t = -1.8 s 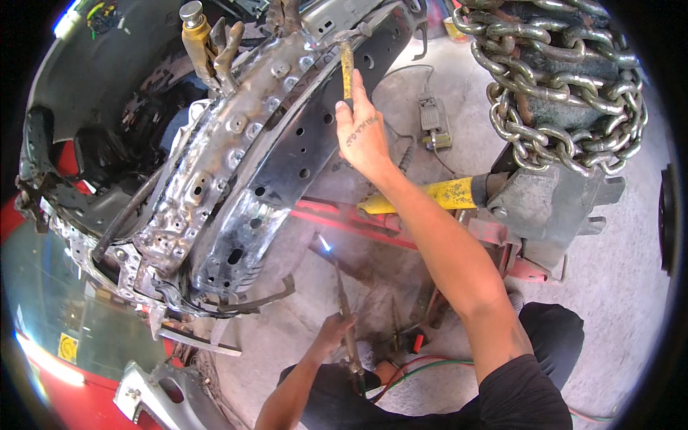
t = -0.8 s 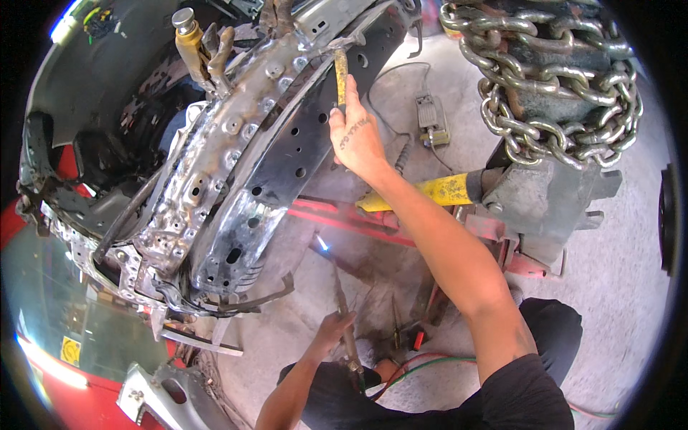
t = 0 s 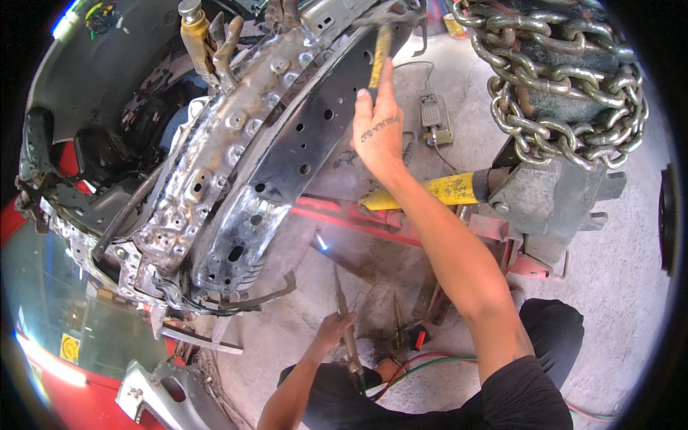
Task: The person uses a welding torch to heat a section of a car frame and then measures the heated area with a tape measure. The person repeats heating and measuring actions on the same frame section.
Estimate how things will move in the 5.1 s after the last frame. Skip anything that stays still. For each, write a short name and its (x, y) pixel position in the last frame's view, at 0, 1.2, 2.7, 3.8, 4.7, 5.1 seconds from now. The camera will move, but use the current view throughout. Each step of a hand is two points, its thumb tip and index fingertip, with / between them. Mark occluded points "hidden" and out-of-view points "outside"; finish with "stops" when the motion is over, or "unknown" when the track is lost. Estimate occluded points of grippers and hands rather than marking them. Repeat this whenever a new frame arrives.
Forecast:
yellow-handled body hammer: (381, 56) (352, 74) (360, 68) (404, 263) (422, 294) (422, 296)
brass gas welding torch: (344, 315) (348, 314) (350, 311) (357, 320) (365, 325) (368, 341)
left hand: (353, 316)/(351, 325) (355, 316)/(355, 322) (358, 314)/(357, 320) (374, 336)/(366, 336) (381, 342)/(374, 338) (382, 355)/(375, 348)
right hand: (364, 94)/(391, 63) (342, 114)/(362, 80) (353, 108)/(370, 76) (412, 287)/(409, 259) (423, 305)/(419, 288) (421, 307)/(416, 293)

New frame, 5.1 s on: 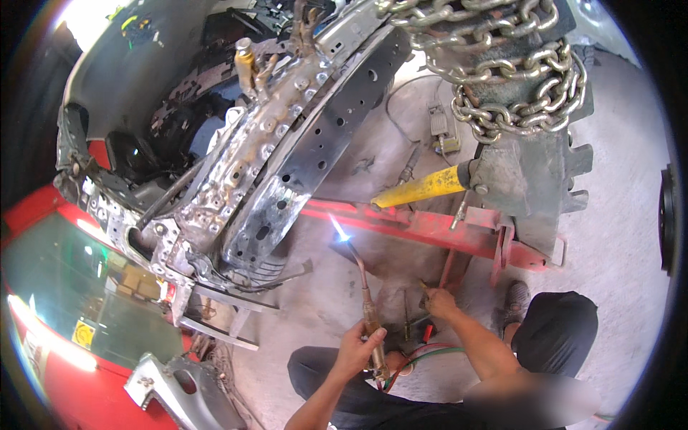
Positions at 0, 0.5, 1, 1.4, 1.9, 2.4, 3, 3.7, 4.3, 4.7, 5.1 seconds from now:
brass gas welding torch: (371, 318) (383, 323) (387, 303) (399, 297) (402, 297) (423, 250) (421, 237) stops
left hand: (383, 330)/(378, 327) (392, 329)/(388, 326) (394, 307)/(394, 307) (397, 286)/(405, 295) (384, 289)/(394, 295) (293, 336)/(285, 312) (164, 411)/(155, 420) (166, 405)/(160, 415) (169, 404)/(160, 410) (168, 415)/(160, 413) (171, 416)/(160, 410)
right hand: (427, 301)/(422, 288) (428, 307)/(425, 300) (433, 340)/(423, 329) (408, 368)/(406, 328) (400, 373)/(401, 333) (425, 330)/(423, 286) (421, 320)/(425, 267) stops

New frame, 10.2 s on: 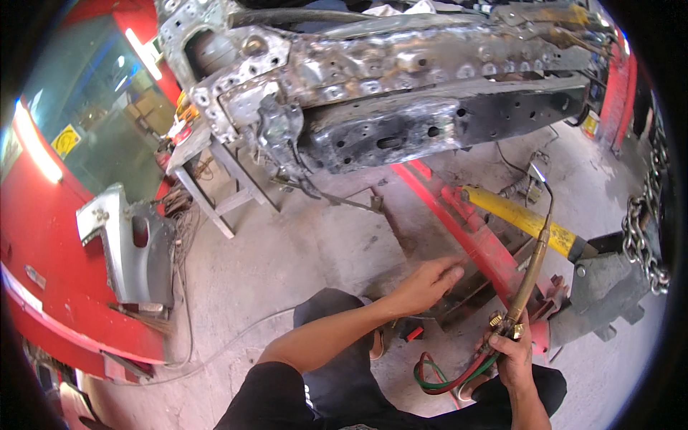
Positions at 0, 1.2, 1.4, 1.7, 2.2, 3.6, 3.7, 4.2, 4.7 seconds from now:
brass gas welding torch: (531, 275) (516, 269) (516, 267) (515, 271) (524, 272) (527, 271) (528, 273) (521, 278) (519, 277)
left hand: (461, 272)/(464, 260) (460, 269)/(460, 245) (462, 271)/(461, 248) (460, 275)/(462, 251) (464, 283)/(469, 257) (460, 290)/(468, 273) (463, 291)/(470, 274) (472, 287)/(475, 274) (467, 280)/(471, 265)
right hand: (495, 340)/(510, 298) (484, 333)/(500, 292) (480, 332)/(498, 290) (480, 333)/(494, 297) (485, 338)/(500, 298) (480, 340)/(499, 303) (480, 340)/(501, 303) (475, 348)/(495, 310) (477, 350)/(495, 312)

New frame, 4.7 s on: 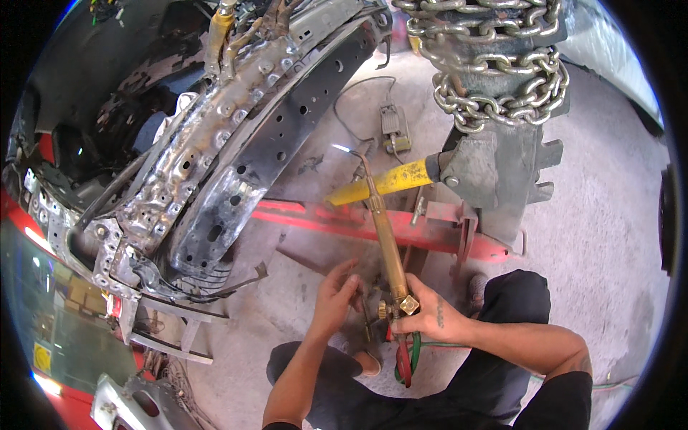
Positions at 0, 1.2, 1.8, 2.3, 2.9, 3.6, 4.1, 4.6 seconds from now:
brass gas welding torch: (387, 243) (390, 241) (392, 240) (395, 232) (393, 229) stops
thin copper-colored filler rod: hidden (371, 263) (370, 260) (354, 265) hidden hidden hidden (350, 274)
left hand: (355, 276)/(355, 261) (365, 288)/(365, 272) (364, 293)/(365, 274) (354, 297)/(351, 275) (349, 295)/(351, 272) (361, 296)/(362, 276) (358, 300)/(363, 283) (348, 302)/(355, 281)
right hand: (396, 327)/(394, 284) (392, 319)/(392, 284) (396, 315)/(394, 282) (402, 304)/(399, 264) (400, 298)/(398, 263) (402, 296)/(397, 261) (401, 297)/(397, 265) (406, 295)/(402, 259)

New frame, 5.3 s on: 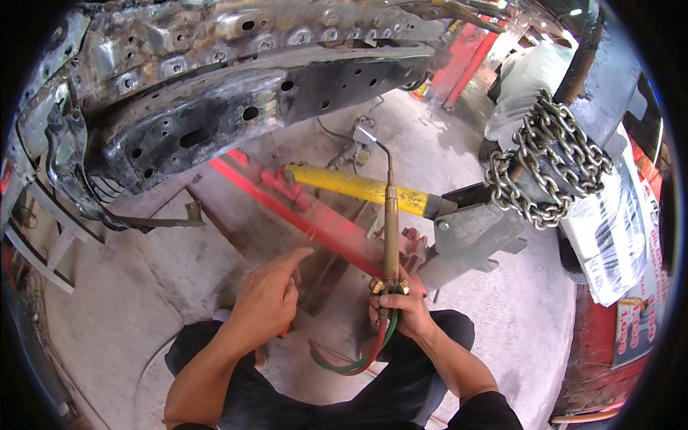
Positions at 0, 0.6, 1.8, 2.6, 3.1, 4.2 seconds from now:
brass gas welding torch: (391, 234) (389, 234) (391, 234) (392, 232) (399, 231) (405, 232)
thin copper-colored filler rod: (312, 234) (302, 223) (318, 232) (324, 229) (320, 217) hidden
left hand: (287, 280)/(306, 248) (286, 270)/(297, 229) (308, 267)/(309, 243) (308, 267)/(308, 247) (299, 261)/(300, 244) (274, 248)/(276, 237)

